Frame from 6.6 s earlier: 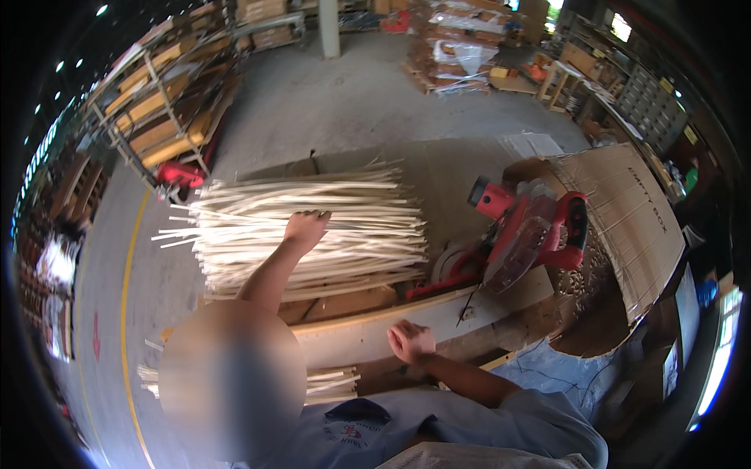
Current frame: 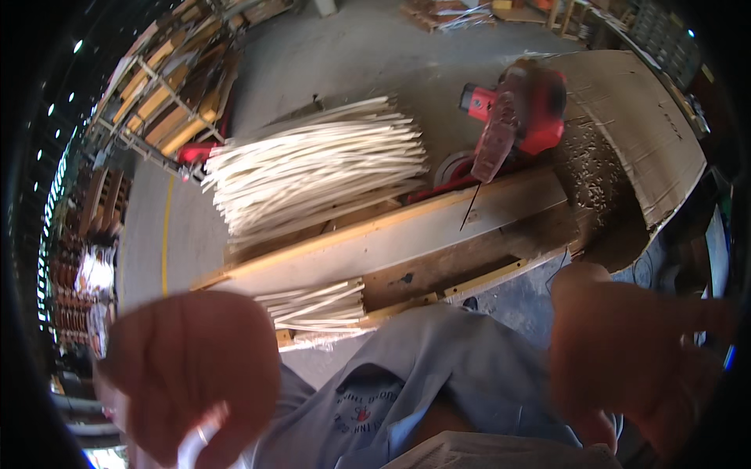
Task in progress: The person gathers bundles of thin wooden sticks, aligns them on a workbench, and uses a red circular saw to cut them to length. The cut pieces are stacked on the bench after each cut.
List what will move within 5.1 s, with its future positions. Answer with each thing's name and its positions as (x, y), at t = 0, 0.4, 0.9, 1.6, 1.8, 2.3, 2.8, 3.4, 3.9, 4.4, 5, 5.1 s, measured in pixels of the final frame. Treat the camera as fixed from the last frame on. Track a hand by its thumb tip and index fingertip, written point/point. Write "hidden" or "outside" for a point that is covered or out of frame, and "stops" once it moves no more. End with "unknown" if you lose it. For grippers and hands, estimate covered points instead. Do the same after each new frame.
bundle of thin pale wooden sticks: hidden hidden (267, 304) (263, 298) (264, 294) (265, 294) (268, 310) (234, 285) (262, 155) (260, 174) (290, 186) (306, 204)
left hand: outside (265, 253)/(267, 239) (241, 308)/(243, 299) (277, 297)/(285, 290) (291, 297)/(298, 293) (294, 295)/(301, 291) (295, 317)/(302, 318) (327, 314)/(318, 296) (319, 292)/(307, 269) (386, 194)/(391, 135) (363, 235)/(360, 215) (377, 248)/(374, 225)
right hand: (617, 450)/(675, 426) (376, 266)/(375, 258) (321, 302)/(315, 292) (309, 280)/(317, 281) (310, 276)/(317, 279) (306, 280)/(315, 277) (338, 305)/(341, 293) (292, 275)/(307, 262) (332, 241)/(339, 242) (366, 233)/(366, 224) (412, 227)/(416, 225) (421, 230)/(425, 228)

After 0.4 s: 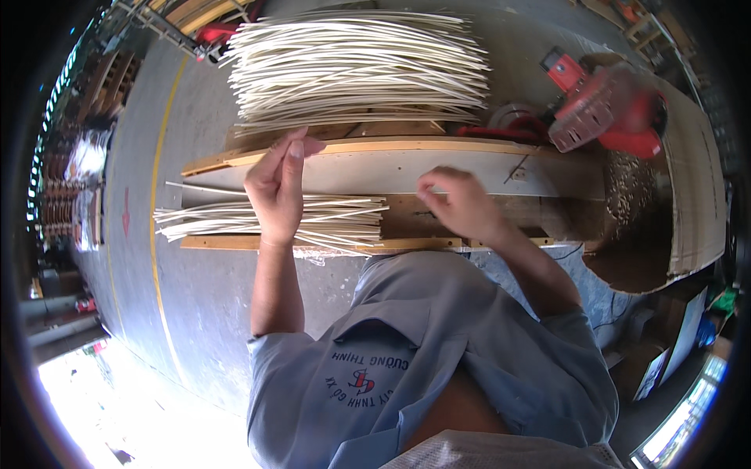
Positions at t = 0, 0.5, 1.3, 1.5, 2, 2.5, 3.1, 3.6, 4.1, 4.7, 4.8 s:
bundle of thin pale wooden sticks: hidden (268, 202) (266, 195) (268, 191) (269, 190) (267, 210) (238, 175) (323, 30) (340, 38) (344, 75) (354, 101)
left hand: (298, 144)/(303, 127) (239, 204)/(244, 193) (285, 197)/(295, 191) (300, 201)/(309, 198) (305, 199)/(313, 196) (298, 225)/(306, 227) (335, 229)/(331, 207) (341, 205)/(331, 174) (524, 128)/(541, 67) (423, 156)/(423, 133) (430, 175)/(437, 149)
right hand: (420, 195)/(421, 185) (331, 214)/(327, 201) (325, 186)/(333, 189) (327, 181)/(334, 187) (323, 185)/(332, 185) (350, 222)/(356, 209) (312, 177)/(334, 166) (379, 151)/(383, 154) (420, 155)/(419, 144) (460, 165)/(464, 164) (467, 171)/(471, 170)

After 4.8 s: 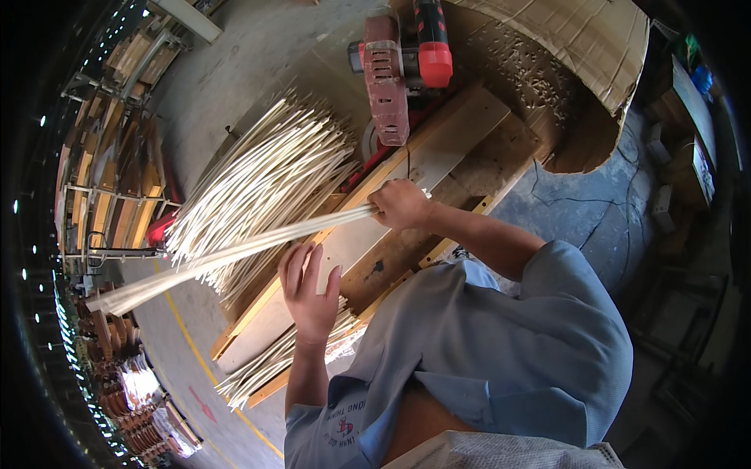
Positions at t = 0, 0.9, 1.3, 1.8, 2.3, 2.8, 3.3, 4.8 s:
bundle of thin pale wooden sticks: (258, 245) (320, 258) (322, 247) stops
left hand: (331, 262)/(317, 243) (321, 264)/(319, 261) (325, 251)/(319, 257) (321, 253)/(314, 257) stops
right hand: (375, 216)/(379, 211) (379, 219)/(370, 196) (391, 217)/(388, 180) (389, 220)/(389, 180) (393, 220)/(391, 183) (393, 219)/(395, 180) (395, 216)/(395, 180) (394, 207)/(387, 182)

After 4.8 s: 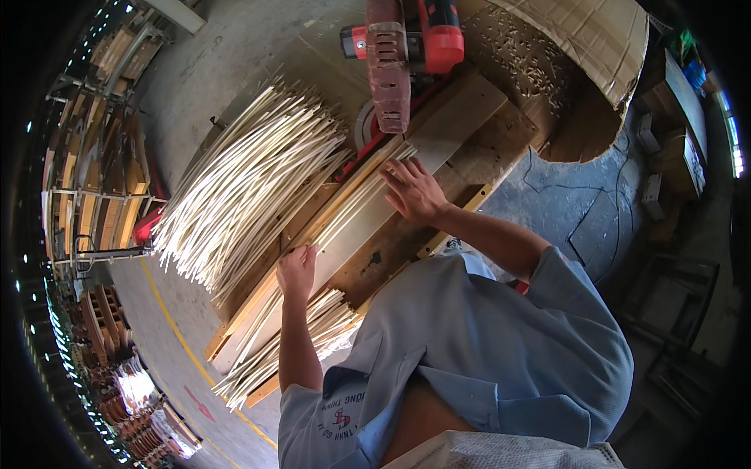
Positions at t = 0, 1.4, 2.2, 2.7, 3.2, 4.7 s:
left hand: (315, 245)/(306, 257) (347, 214)/(340, 202) (385, 185)/(387, 170) stops
right hand: (388, 197)/(381, 171) (386, 200)/(387, 165) (393, 195)/(411, 145) (402, 175)/(416, 149) (402, 172)/(414, 151) (403, 170)/(413, 144)

